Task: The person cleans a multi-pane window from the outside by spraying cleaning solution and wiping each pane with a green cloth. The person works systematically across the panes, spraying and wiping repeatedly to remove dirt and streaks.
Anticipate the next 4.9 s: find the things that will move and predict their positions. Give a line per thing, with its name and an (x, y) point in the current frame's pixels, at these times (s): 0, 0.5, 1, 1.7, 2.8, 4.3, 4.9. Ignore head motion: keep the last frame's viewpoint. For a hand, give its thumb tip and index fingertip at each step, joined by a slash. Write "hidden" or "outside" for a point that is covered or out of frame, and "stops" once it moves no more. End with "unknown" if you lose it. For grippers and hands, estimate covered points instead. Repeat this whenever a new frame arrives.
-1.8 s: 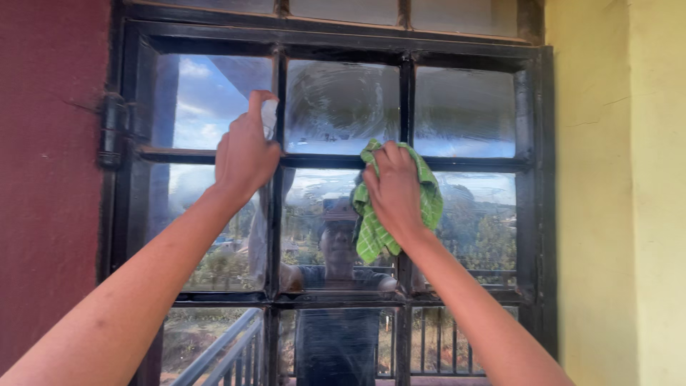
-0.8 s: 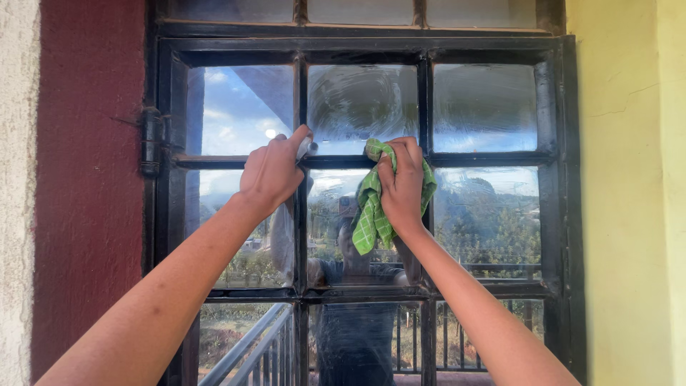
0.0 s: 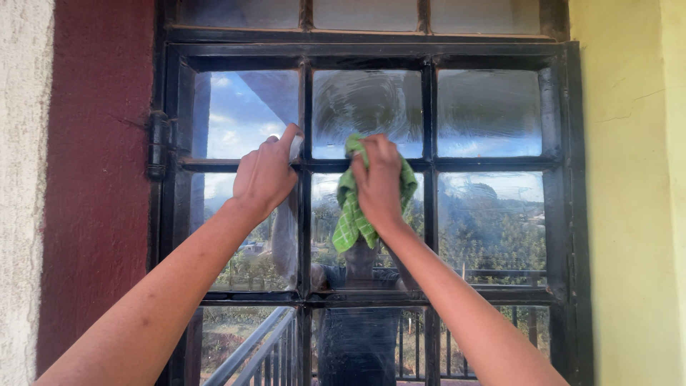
small white spray bottle: (294, 150) (274, 124) (286, 73) (308, 76) (280, 67) (279, 57) (342, 73)
green checked cloth: (371, 193) (330, 193) (363, 199) (386, 135) (333, 186) (342, 108) (473, 113)
left hand: (286, 165)/(295, 132) (266, 147)/(279, 105) (274, 90)/(286, 48) (295, 89)/(307, 54) (271, 88)/(280, 46) (269, 81)/(282, 38) (343, 92)/(346, 53)
right hand: (353, 157)/(354, 148) (303, 159)/(310, 154) (343, 187)/(334, 162) (384, 100)/(394, 85) (312, 158)/(302, 142) (309, 94)/(318, 60) (425, 98)/(427, 88)

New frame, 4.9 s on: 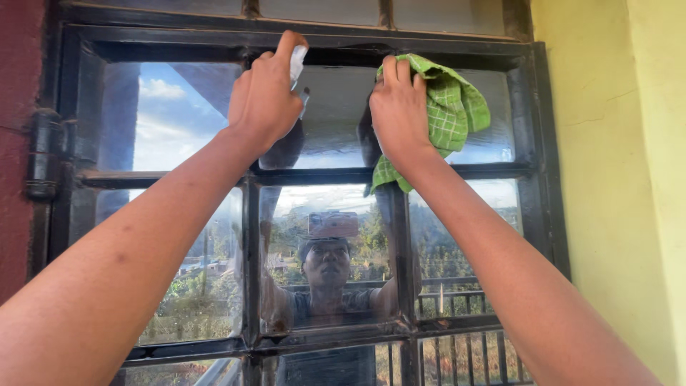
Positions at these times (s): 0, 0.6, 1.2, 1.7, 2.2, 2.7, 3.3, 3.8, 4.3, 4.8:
small white spray bottle: (295, 71) (400, 79) (396, 61) (358, 70) (351, 63) (394, 70) (405, 81) (379, 170) (352, 251) (293, 241)
green checked cloth: (437, 116) (458, 145) (450, 145) (511, 113) (413, 100) (526, 95) (526, 224) (477, 350) (412, 367) outside
left hand: (297, 92)/(298, 47) (385, 94)/(407, 61) (380, 78)/(403, 38) (348, 88)/(364, 45) (339, 81)/(356, 38) (379, 88)/(401, 46) (390, 104)/(414, 58) (365, 192)/(388, 148) (341, 270)/(363, 225) (280, 263)/(294, 213)
right hand: (387, 99)/(389, 89) (445, 127)/(438, 97) (426, 127)/(411, 96) (492, 106)/(484, 64) (399, 76)/(385, 44) (504, 72)/(529, 36) (513, 197)/(539, 158) (478, 329)/(479, 299) (404, 332)/(398, 309) (380, 366)/(380, 338)

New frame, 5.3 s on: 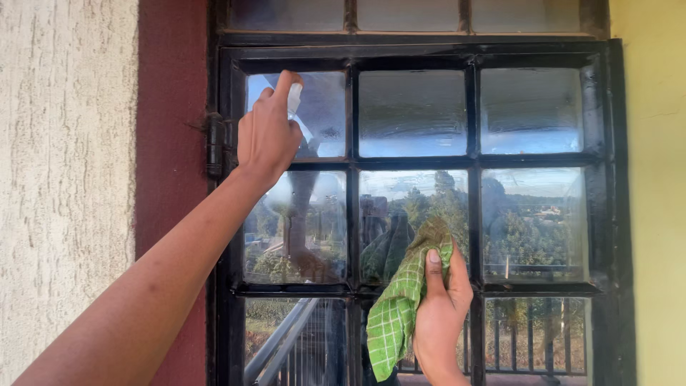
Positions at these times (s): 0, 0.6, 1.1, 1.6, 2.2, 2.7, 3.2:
small white spray bottle: (292, 105) (255, 96) (260, 59) (248, 52) (238, 64) (232, 82) (223, 99)
green checked cloth: (407, 297) (375, 280) (331, 213) (330, 192) (337, 127) (334, 129) (304, 132)
left hand: (280, 123)/(293, 85) (244, 114)/(253, 75) (255, 75)/(255, 38) (241, 71)/(242, 34) (227, 87)/(229, 47) (223, 101)/(225, 69) (216, 118)/(218, 85)
right hand: (435, 255)/(437, 234) (397, 236)/(396, 217) (345, 175)/(351, 158) (343, 154)/(350, 139) (333, 91)/(337, 70) (302, 104)/(309, 81) (268, 115)/(268, 87)

